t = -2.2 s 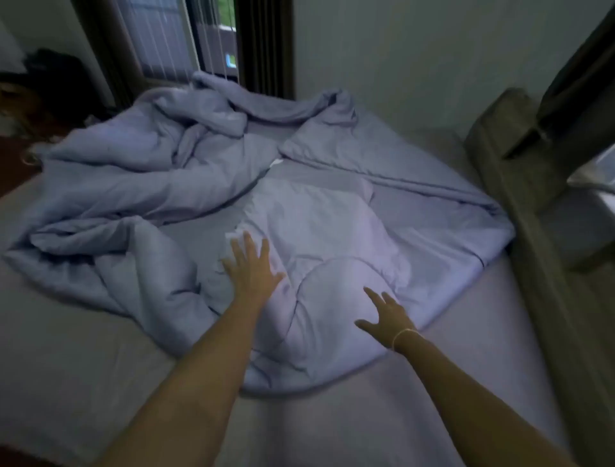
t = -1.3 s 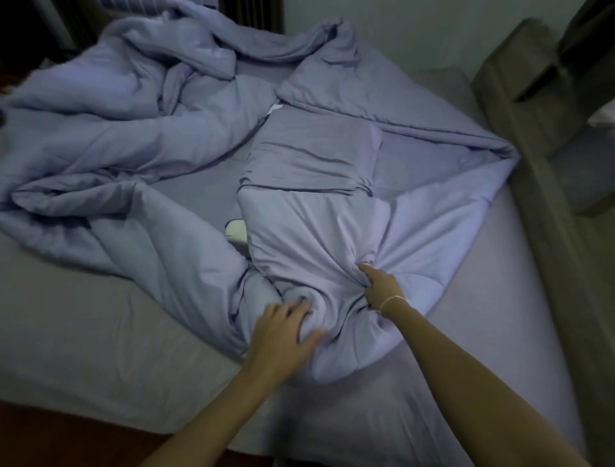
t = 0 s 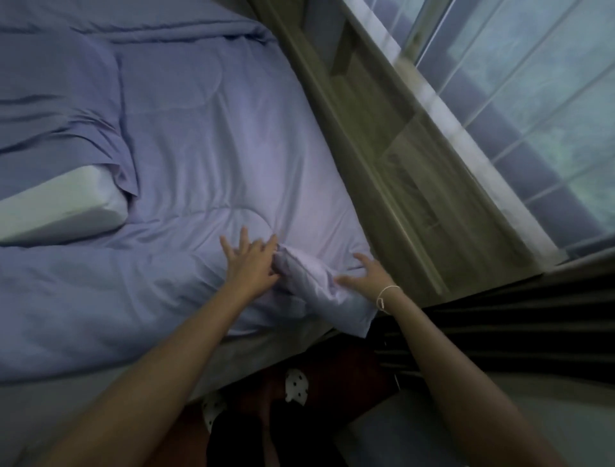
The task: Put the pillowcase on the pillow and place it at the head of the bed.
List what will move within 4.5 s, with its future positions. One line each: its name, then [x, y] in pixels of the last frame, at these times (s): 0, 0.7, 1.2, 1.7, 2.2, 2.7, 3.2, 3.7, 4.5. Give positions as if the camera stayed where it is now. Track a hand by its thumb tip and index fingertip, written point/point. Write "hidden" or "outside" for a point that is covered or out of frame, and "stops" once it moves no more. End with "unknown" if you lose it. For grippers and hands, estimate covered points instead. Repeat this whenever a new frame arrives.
lavender quilt: [192, 188] [247, 221] [211, 230] outside outside outside outside outside outside
left hand: [276, 274]/[272, 241] [377, 417]/[371, 418] [291, 312]/[291, 281] [5, 376]/outside outside outside outside outside outside
right hand: [336, 281]/[356, 256] [395, 293]/[388, 271] [345, 310]/[346, 279] [140, 324]/[135, 282] outside outside outside outside outside

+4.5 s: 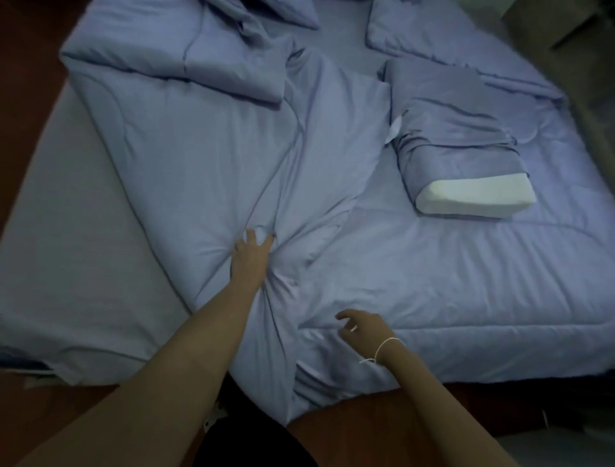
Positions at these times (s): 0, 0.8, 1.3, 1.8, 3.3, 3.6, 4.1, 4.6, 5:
lavender quilt: [332, 197] [297, 203] [331, 191] [289, 173] [213, 112] stops
left hand: [273, 252]/[266, 239] [153, 301]/[149, 305] [262, 234]/[247, 189] outside outside outside outside outside outside
right hand: [343, 330]/[338, 317] [316, 251]/[320, 221] [283, 283]/[274, 261] [95, 223]/[165, 165] outside outside outside/[5, 21] outside outside

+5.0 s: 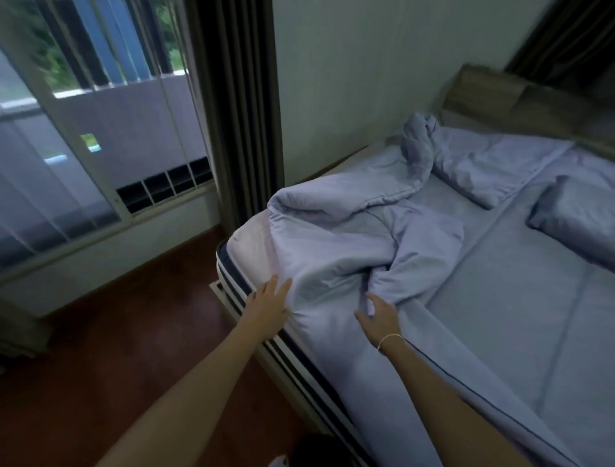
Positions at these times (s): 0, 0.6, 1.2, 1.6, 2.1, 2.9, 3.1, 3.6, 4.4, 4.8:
lavender quilt: [461, 270] [410, 216] [397, 226] [379, 224] [389, 249] [360, 243] [332, 235] [295, 229] [528, 356] [528, 356]
left hand: [288, 304]/[288, 274] [277, 242]/[285, 226] [273, 221]/[287, 215] [269, 247]/[285, 240] [310, 274]/[336, 257] [249, 248]/[270, 252] [200, 246]/[219, 249] [168, 237]/[175, 242] [213, 186]/[228, 180] [250, 140]/[262, 136]
right hand: [354, 313]/[366, 297] [336, 257]/[354, 239] [283, 269]/[279, 273] [251, 274]/[263, 273] [308, 307]/[350, 311] [260, 302]/[273, 292] [214, 292]/[234, 294] [154, 292]/[172, 292] [223, 212]/[244, 210] [268, 169]/[287, 168]

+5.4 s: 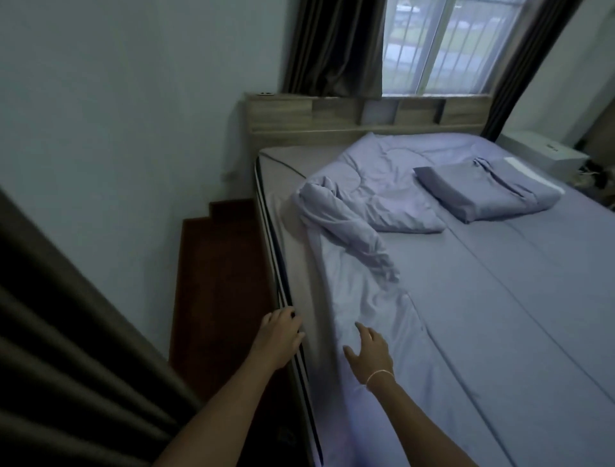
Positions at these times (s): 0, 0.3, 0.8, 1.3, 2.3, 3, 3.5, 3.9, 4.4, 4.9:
lavender quilt: [471, 289] [471, 289] [471, 289] [403, 190] [368, 154] [351, 163] [332, 143] [330, 149] [309, 149] [311, 147]
left hand: [303, 329]/[303, 313] [306, 242]/[309, 228] [297, 186]/[301, 174] [288, 164]/[293, 158] [322, 136]/[331, 137] [276, 154]/[288, 155] [280, 129]/[279, 135] [268, 129]/[269, 129] [246, 125]/[253, 127] [252, 138]/[259, 138]
right hand: [345, 345]/[358, 323] [337, 257]/[350, 245] [320, 193]/[331, 186] [325, 173]/[344, 172] [297, 150]/[299, 152] [290, 158]/[311, 166] [267, 145]/[270, 146] [268, 166]/[283, 174] [251, 178]/[259, 186] [250, 159]/[264, 163]

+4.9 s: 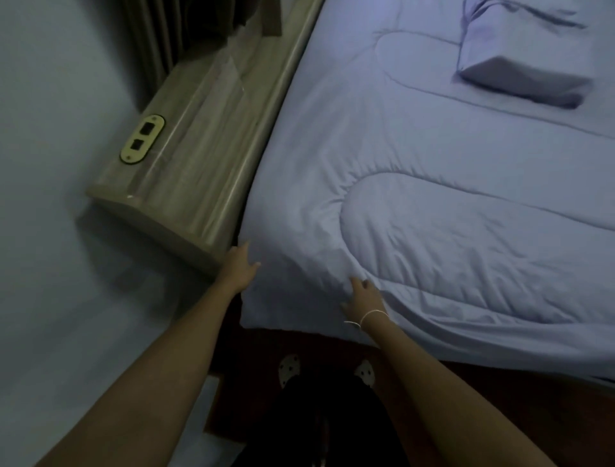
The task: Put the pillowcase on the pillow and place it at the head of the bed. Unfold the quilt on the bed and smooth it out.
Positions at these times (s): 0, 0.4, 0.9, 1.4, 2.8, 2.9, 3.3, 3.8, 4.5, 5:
lavender quilt: [432, 183] [438, 193] [428, 199] [389, 187] [361, 222] [363, 228] [372, 224] [467, 164] stops
left hand: [259, 264]/[253, 243] [297, 249]/[267, 240] [257, 245]/[257, 251] [244, 270]/[239, 268] [266, 268]/[253, 243] [264, 267]/[251, 243] [262, 269]/[246, 245] [281, 284]/[268, 254] [524, 284]/[533, 265] outside
right hand: [340, 305]/[352, 279] [392, 308]/[409, 283] [383, 315]/[381, 314] [324, 282]/[324, 265] [336, 332]/[328, 325] [325, 330]/[318, 327] [323, 296]/[309, 268] [369, 335]/[363, 298] [610, 380]/outside outside

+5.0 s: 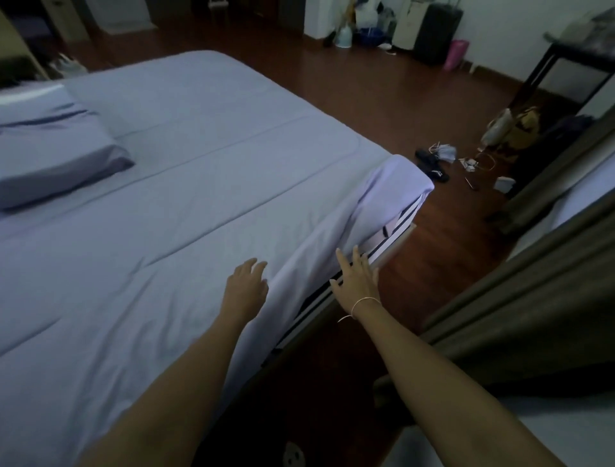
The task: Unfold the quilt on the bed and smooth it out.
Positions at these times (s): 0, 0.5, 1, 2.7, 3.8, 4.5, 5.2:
lavender quilt: [183, 212] [183, 212] [183, 212] [321, 175] [354, 165] [360, 172] [355, 171]
left hand: [264, 280]/[262, 262] [319, 209]/[316, 201] [362, 190]/[350, 185] [380, 221]/[369, 217] [404, 188]/[389, 178] [406, 193]/[404, 184] [381, 196]/[363, 193]
right hand: [333, 278]/[341, 247] [369, 220]/[372, 200] [384, 184]/[382, 169] [430, 205]/[423, 204] [431, 198]/[425, 186] [437, 207]/[435, 210] [422, 180]/[426, 183]

